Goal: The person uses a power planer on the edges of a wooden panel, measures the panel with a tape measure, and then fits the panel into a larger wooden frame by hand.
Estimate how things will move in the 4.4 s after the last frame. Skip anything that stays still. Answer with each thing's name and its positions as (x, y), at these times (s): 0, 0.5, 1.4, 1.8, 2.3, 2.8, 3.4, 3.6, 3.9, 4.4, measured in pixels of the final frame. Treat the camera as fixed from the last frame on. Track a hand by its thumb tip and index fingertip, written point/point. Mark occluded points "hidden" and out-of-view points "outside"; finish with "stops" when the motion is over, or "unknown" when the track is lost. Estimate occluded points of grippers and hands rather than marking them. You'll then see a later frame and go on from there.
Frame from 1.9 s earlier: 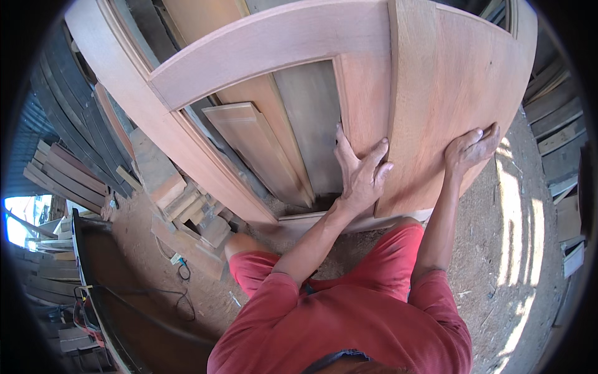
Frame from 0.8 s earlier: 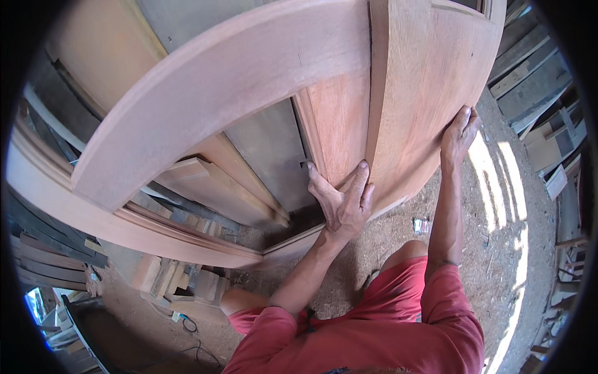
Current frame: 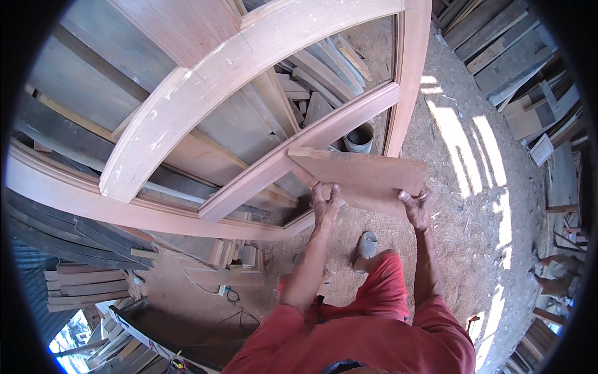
wooden panel: (364, 180) (337, 266) (198, 344) (165, 348) outside hidden outside outside outside outside
left hand: (339, 187)/(324, 182) (303, 259)/(317, 245) (218, 362)/(217, 340) outside/(195, 359) outside outside outside outside outside outside
right hand: (400, 194)/(405, 180) (397, 248)/(390, 212) (194, 339)/(198, 320) (164, 338)/(169, 321) outside outside (178, 357)/(183, 352) (178, 347)/(183, 342) (179, 337)/(183, 332) (180, 338)/(183, 334)

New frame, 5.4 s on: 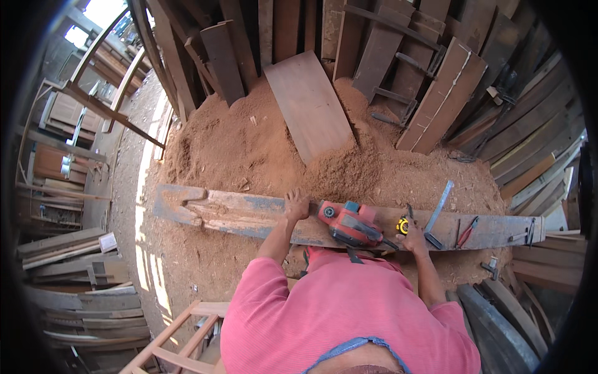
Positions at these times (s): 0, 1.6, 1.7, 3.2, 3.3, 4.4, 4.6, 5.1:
wooden panel: (308, 108) (306, 97) (304, 97) (272, 244) (273, 243) (274, 220) stops
yellow tape measure: (403, 225) (398, 226) (398, 226) (324, 234) (325, 233) (318, 240) (308, 249) (307, 255)
left hand: (306, 209)/(306, 196) (294, 107)/(293, 106) (293, 107)/(291, 105) (252, 285)/(253, 271) (252, 287)/(254, 272) (261, 263)/(253, 256) (273, 260)/(267, 256) (279, 264)/(280, 263)
right hand: (397, 237)/(410, 217) (395, 241)/(411, 224) (396, 240)/(411, 224) (318, 233)/(312, 231) (319, 233)/(312, 231) (318, 241)/(318, 233) (312, 254)/(309, 245) (314, 261)/(311, 247)

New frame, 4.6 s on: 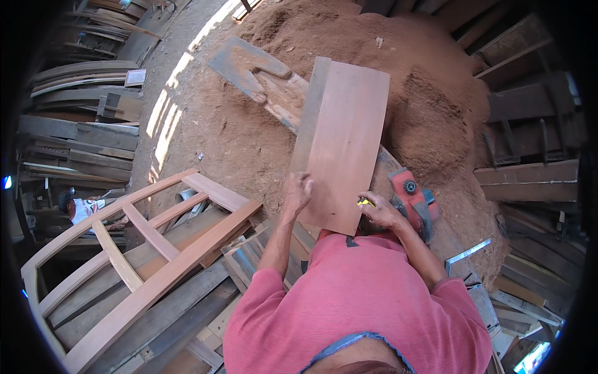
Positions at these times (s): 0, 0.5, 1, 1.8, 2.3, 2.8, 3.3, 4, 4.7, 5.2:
wooden panel: (341, 145) (339, 145) (339, 145) (339, 145) (341, 143) (339, 138) (339, 137) (341, 139) (338, 143) (381, 91)
yellow tape measure: (365, 203) (363, 210) (371, 214) (372, 214) (383, 183) (395, 105) (400, 106) (428, 146) (437, 182) (441, 207)
left hand: (314, 185)/(309, 177) (317, 194)/(318, 193) (287, 183)/(286, 180) (286, 183)/(286, 179) (316, 168)/(297, 153) (362, 149)/(342, 128) (359, 152)/(339, 129) (361, 150)/(341, 129) (302, 141)/(305, 148) (300, 98)/(307, 100)
right hand: (361, 208)/(361, 196) (359, 217)/(362, 199) (369, 224)/(373, 207) (368, 224)/(373, 205) (378, 188)/(381, 174) (394, 111)/(395, 99) (398, 109)/(398, 97) (423, 144)/(432, 133) (377, 125)/(376, 128) (457, 108)/(436, 92)

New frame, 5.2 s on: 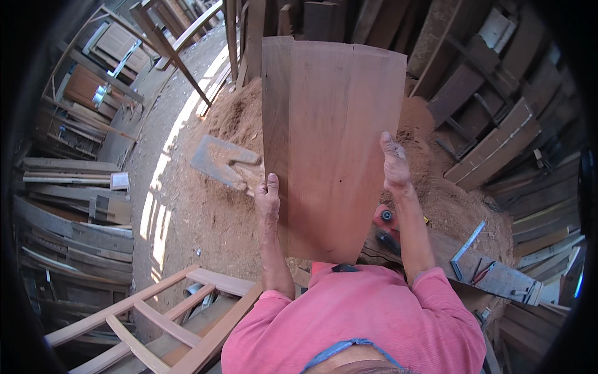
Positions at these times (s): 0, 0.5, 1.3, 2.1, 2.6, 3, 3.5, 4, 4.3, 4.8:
wooden panel: (332, 150) (501, 193) (523, 236) (521, 226) (555, 208) (546, 217) (556, 223) (537, 232) (529, 240) (539, 225)
left hand: (274, 176)/(280, 176) (443, 199)/(441, 193) (493, 247)/(493, 224) (488, 231)/(487, 216) (531, 217)/(526, 201) (524, 229)/(521, 220) (542, 232)/(540, 222) (525, 236)/(523, 229) (520, 238)/(518, 231) (546, 213)/(547, 222)
right hand: (387, 136)/(370, 131) (545, 258)/(538, 237) (536, 304)/(533, 298) (537, 281)/(534, 274) (566, 260)/(565, 254) (561, 245)/(559, 239) (566, 245)/(563, 237) (543, 243)/(543, 239) (530, 247)/(532, 241) (535, 235)/(533, 237)

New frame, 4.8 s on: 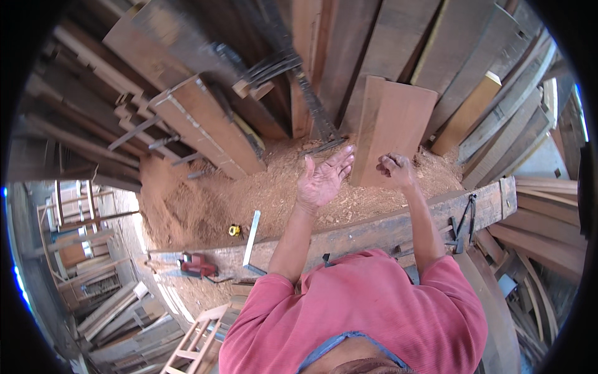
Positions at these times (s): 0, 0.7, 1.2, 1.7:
left hand: (307, 155)/(348, 150) (242, 244)/(301, 245) (218, 268)/(259, 257) (215, 259)/(254, 256)
right hand: (385, 158)/(381, 162) (297, 249)/(289, 237) (260, 268)/(257, 268) (266, 253)/(272, 256)

